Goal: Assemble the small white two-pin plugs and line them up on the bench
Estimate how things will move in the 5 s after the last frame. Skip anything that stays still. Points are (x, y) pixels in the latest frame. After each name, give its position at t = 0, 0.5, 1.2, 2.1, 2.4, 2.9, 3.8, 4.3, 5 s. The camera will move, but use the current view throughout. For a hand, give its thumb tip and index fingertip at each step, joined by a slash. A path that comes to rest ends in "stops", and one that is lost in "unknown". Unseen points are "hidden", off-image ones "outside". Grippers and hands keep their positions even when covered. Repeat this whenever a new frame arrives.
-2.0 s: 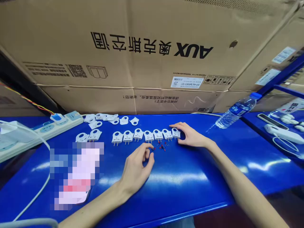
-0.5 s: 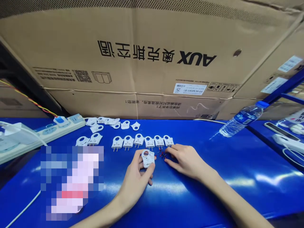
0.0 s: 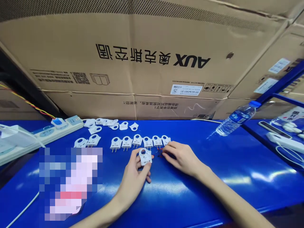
tiny red and black wired component: hidden (160, 149) (154, 163) (156, 152) (157, 148) (153, 153) (149, 153) stops
left hand: (153, 160)/(146, 151) (153, 160)/(145, 151) (154, 160)/(148, 152) (155, 162)/(150, 152) (155, 163)/(150, 152) (156, 163)/(150, 153) (154, 159)/(152, 152) (155, 158)/(152, 152) (156, 162)/(153, 155)
right hand: (164, 153)/(162, 154) (163, 153)/(163, 156) (156, 165)/(155, 165) (161, 155)/(153, 147) (162, 152)/(156, 151) (158, 153)/(154, 152) (151, 151)/(148, 152) (151, 154)/(151, 155) (151, 155)/(150, 157)

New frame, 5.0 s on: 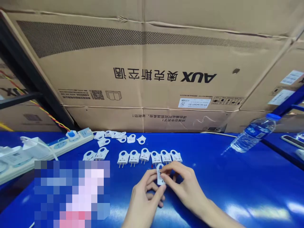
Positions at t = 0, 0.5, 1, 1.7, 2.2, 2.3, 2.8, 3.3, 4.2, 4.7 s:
white two-pin plug: (161, 174) (161, 175) (163, 174) (161, 170) (164, 172) (165, 172) (188, 152) (188, 156) stops
white two-pin plug: (176, 156) (176, 156) (176, 156) (176, 156) (176, 156) (176, 156) (176, 156) (176, 156) (163, 173) (158, 169)
tiny red and black wired component: (161, 173) (161, 172) (162, 173) (158, 170) (161, 171) (162, 171) (187, 152) hidden hidden hidden
left hand: (167, 183)/(163, 173) (168, 183)/(163, 173) (167, 182)/(163, 171) (165, 178)/(161, 169) (166, 179)/(163, 169) (166, 179)/(163, 168) (164, 178)/(163, 169) (164, 177)/(162, 171) (167, 179)/(164, 173) (164, 174)/(161, 170)
right hand: (162, 173)/(161, 175) (163, 173)/(162, 176) (163, 173)/(161, 175) (171, 178)/(162, 159) (168, 182)/(159, 160) (169, 182)/(158, 162) (191, 158)/(183, 146) (185, 163)/(179, 144) (162, 185)/(158, 163) (183, 165)/(178, 161)

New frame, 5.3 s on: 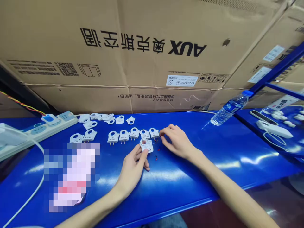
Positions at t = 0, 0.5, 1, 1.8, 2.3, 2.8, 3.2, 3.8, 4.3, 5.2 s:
white two-pin plug: (147, 146) (149, 147) (151, 149) (151, 148) (151, 148) (151, 144) (150, 143) (150, 143) (152, 141) (163, 131)
tiny red and black wired component: (160, 137) (151, 145) (149, 146) (149, 147) (150, 147) (148, 146) (148, 145) (147, 145) (149, 143) hidden
left hand: (150, 148)/(149, 145) (151, 149)/(150, 143) (152, 151)/(153, 146) (154, 155)/(152, 145) (155, 154)/(152, 146) (154, 151)/(151, 144) (153, 149)/(150, 143) (149, 145)/(150, 144) stops
right hand: (162, 137)/(160, 137) (154, 144)/(150, 144) (153, 146)/(148, 144) (152, 147)/(148, 146) (152, 147)/(150, 146) (156, 149)/(150, 138) (154, 151)/(149, 136) (154, 151)/(149, 139) (156, 147)/(151, 135) (163, 137)/(158, 126)

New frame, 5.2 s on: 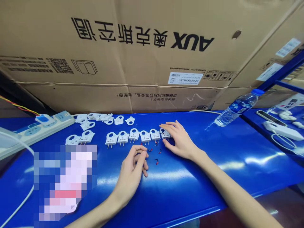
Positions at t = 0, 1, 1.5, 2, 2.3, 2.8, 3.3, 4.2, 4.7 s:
white two-pin plug: (155, 134) (154, 136) (149, 142) (146, 144) (142, 142) (146, 144) (151, 148) stops
tiny red and black wired component: hidden hidden hidden hidden hidden (156, 142) (152, 148) stops
left hand: (148, 150)/(147, 151) (147, 149)/(145, 149) (150, 150)/(150, 150) (148, 148)/(148, 152) (146, 146)/(145, 148) (148, 149)/(148, 149) (155, 156)/(151, 156) stops
right hand: (165, 140)/(159, 127) (159, 142)/(153, 132) (156, 148)/(151, 138) (154, 151)/(150, 134) (161, 142)/(156, 142) (160, 140)/(156, 140) (156, 148)/(152, 149) (155, 149)/(151, 148) (154, 149)/(154, 150)

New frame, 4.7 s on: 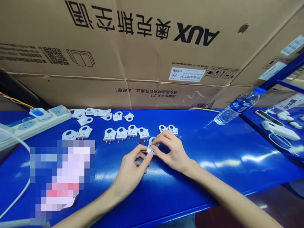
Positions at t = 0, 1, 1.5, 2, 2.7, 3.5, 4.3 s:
white two-pin plug: (152, 146) (151, 145) (151, 145) (152, 146) (147, 141) (154, 131) (154, 131)
tiny red and black wired component: (151, 146) (149, 143) (150, 143) (150, 144) (145, 141) hidden hidden
left hand: (155, 154)/(152, 153) (151, 149)/(151, 148) (152, 150)/(152, 148) (153, 150)/(151, 147) (148, 145)/(146, 144) (148, 148)/(148, 144) (148, 148)/(141, 148)
right hand: (153, 146)/(153, 146) (155, 145)/(148, 141) (155, 145)/(149, 142) (154, 145)/(150, 143) (151, 150)/(152, 132) (159, 136)/(157, 126) (151, 146)/(145, 142)

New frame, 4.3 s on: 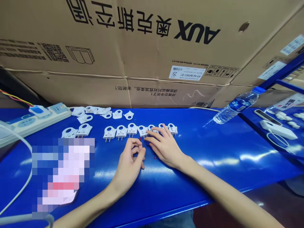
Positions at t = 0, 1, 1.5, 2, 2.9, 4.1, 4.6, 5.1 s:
white two-pin plug: (143, 130) (144, 130) (141, 135) (141, 136) (144, 137) (151, 145) (152, 146) (147, 138)
left hand: (147, 146)/(141, 145) (147, 146)/(141, 143) (143, 142)/(142, 140) (144, 142)/(141, 140) (146, 142)/(143, 141) (153, 149)/(150, 151) (153, 148)/(150, 150) (148, 144)/(146, 144)
right hand: (151, 144)/(144, 140) (149, 146)/(144, 139) (152, 150)/(144, 146) (163, 144)/(160, 144) (158, 146)/(157, 147) (154, 144)/(150, 144) (153, 144)/(152, 140) (151, 147)/(152, 144)

